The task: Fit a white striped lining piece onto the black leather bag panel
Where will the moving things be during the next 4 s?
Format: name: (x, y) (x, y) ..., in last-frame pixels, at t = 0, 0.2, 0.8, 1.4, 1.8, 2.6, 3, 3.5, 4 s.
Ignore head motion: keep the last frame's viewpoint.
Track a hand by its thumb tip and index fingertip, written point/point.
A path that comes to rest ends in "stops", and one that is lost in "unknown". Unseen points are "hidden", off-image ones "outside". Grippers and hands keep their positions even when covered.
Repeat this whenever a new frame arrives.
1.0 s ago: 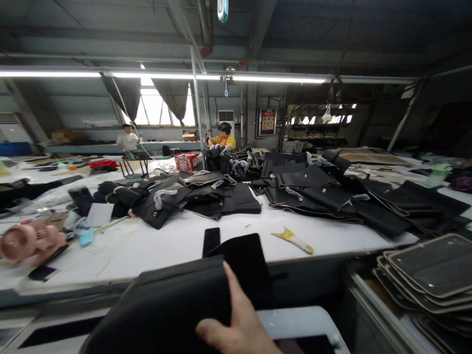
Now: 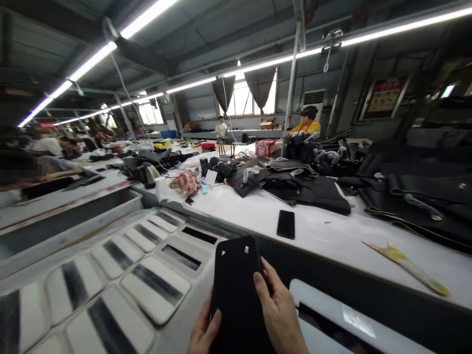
black leather bag panel with striped lining: (237, 300) (250, 308) (270, 334) (275, 324) (265, 327) outside outside outside outside
left hand: (215, 308)/(214, 287) (234, 301)/(232, 288) (251, 308)/(249, 295) (246, 264)/(259, 263) (248, 262)/(258, 268) (271, 281)/(274, 268) (269, 279)/(270, 268) (239, 256)/(263, 266) (254, 266)/(264, 265)
right hand: (257, 272)/(259, 257) (266, 276)/(262, 267) (285, 292)/(280, 284) (292, 289)/(294, 269) (280, 287)/(277, 290) unknown

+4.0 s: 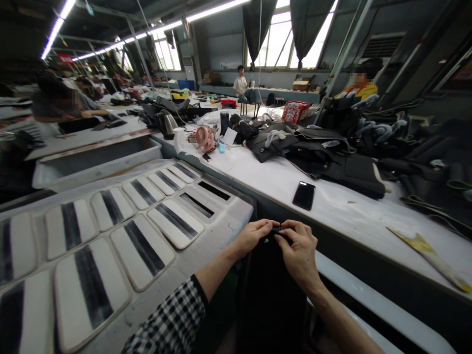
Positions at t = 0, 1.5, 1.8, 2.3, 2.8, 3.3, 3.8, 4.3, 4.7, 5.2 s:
black leather bag panel with striped lining: (271, 297) (279, 283) (280, 282) (277, 281) (278, 278) (280, 281) (284, 277) (279, 273) (280, 271) (282, 274)
left hand: (273, 223)/(281, 225) (273, 229)/(262, 234) (273, 228)/(263, 233) (264, 248)/(256, 235) (263, 257)/(257, 246) (259, 253)/(259, 252) (262, 246)/(261, 245) (269, 232)/(265, 244) (262, 233)/(259, 244) (267, 236)/(263, 247)
right hand: (279, 233)/(277, 236) (301, 263)/(306, 272) (301, 261)/(307, 270) (298, 258)/(303, 267) (297, 260)/(303, 268) (299, 261)/(304, 271) (304, 253)/(300, 257) (304, 259)/(300, 272) (309, 252)/(310, 268) (313, 259)/(314, 278)

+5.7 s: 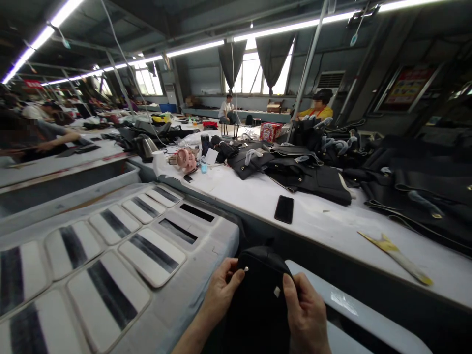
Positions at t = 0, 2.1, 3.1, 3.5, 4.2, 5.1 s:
black leather bag panel with striped lining: (260, 305) (236, 301) (260, 313) (255, 305) (248, 308) (243, 311)
left hand: (242, 272)/(243, 274) (216, 262)/(219, 239) (241, 290)/(237, 266) (239, 285)/(240, 270) (232, 280)/(223, 253) (248, 258)/(250, 249)
right hand: (283, 281)/(291, 301) (254, 295)/(260, 285) (281, 287)/(280, 287) (275, 283)/(277, 283) (272, 293)/(270, 291) (260, 273)/(255, 274)

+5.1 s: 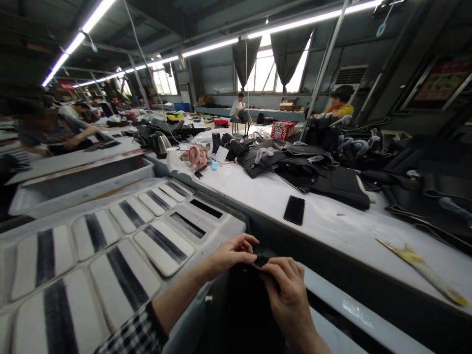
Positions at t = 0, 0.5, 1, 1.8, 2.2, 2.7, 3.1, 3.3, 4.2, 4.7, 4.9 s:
black leather bag panel with striped lining: (249, 308) (243, 331) (249, 334) (252, 304) (249, 300) (249, 298) (247, 299) (244, 303) (242, 299) (238, 296) (237, 299)
left hand: (256, 256)/(258, 247) (260, 266)/(269, 254) (252, 263)/(258, 248) (253, 247)/(257, 253) (250, 252)/(256, 251) (250, 256)/(257, 252) (250, 256)/(255, 254) (245, 256)/(249, 254) (239, 260)/(244, 255) (221, 263)/(226, 254) (220, 262)/(226, 259)
right hand: (268, 272)/(263, 273) (262, 307)/(256, 325) outside/(253, 333) (274, 285)/(279, 307) (271, 282)/(276, 302) (271, 278)/(277, 300) (270, 277)/(275, 296) (268, 289)/(273, 290) (261, 259)/(261, 264) stops

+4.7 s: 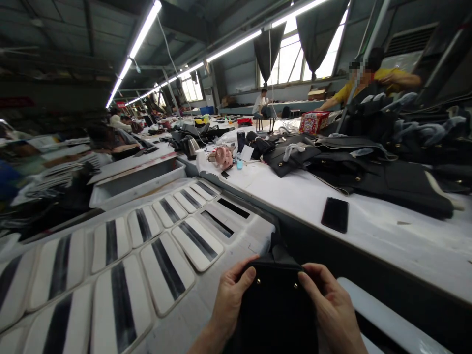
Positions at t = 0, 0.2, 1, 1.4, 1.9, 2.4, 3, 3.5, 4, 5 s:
black leather bag panel with striped lining: (276, 310) (276, 312) (270, 327) (262, 319) (261, 312) (260, 305) (261, 335) (263, 325) (260, 331) (259, 328)
left hand: (256, 270)/(259, 259) (255, 269)/(259, 265) (249, 279)/(250, 280) (241, 277)/(244, 278) unknown
right hand: (301, 272)/(301, 273) (297, 272)/(299, 274) (288, 267)/(288, 276) (282, 295)/(288, 291) unknown

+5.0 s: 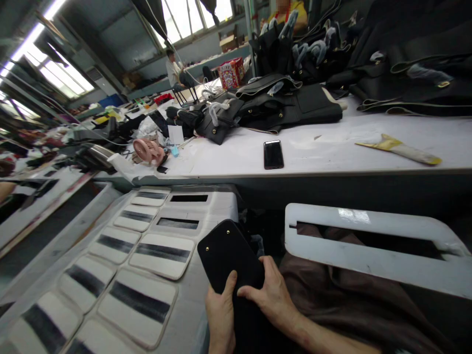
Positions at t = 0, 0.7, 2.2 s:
black leather bag panel with striped lining: (240, 290) (241, 290) (252, 276)
right hand: (244, 286)/(257, 265) (253, 271)/(260, 267) (287, 291)/(282, 285)

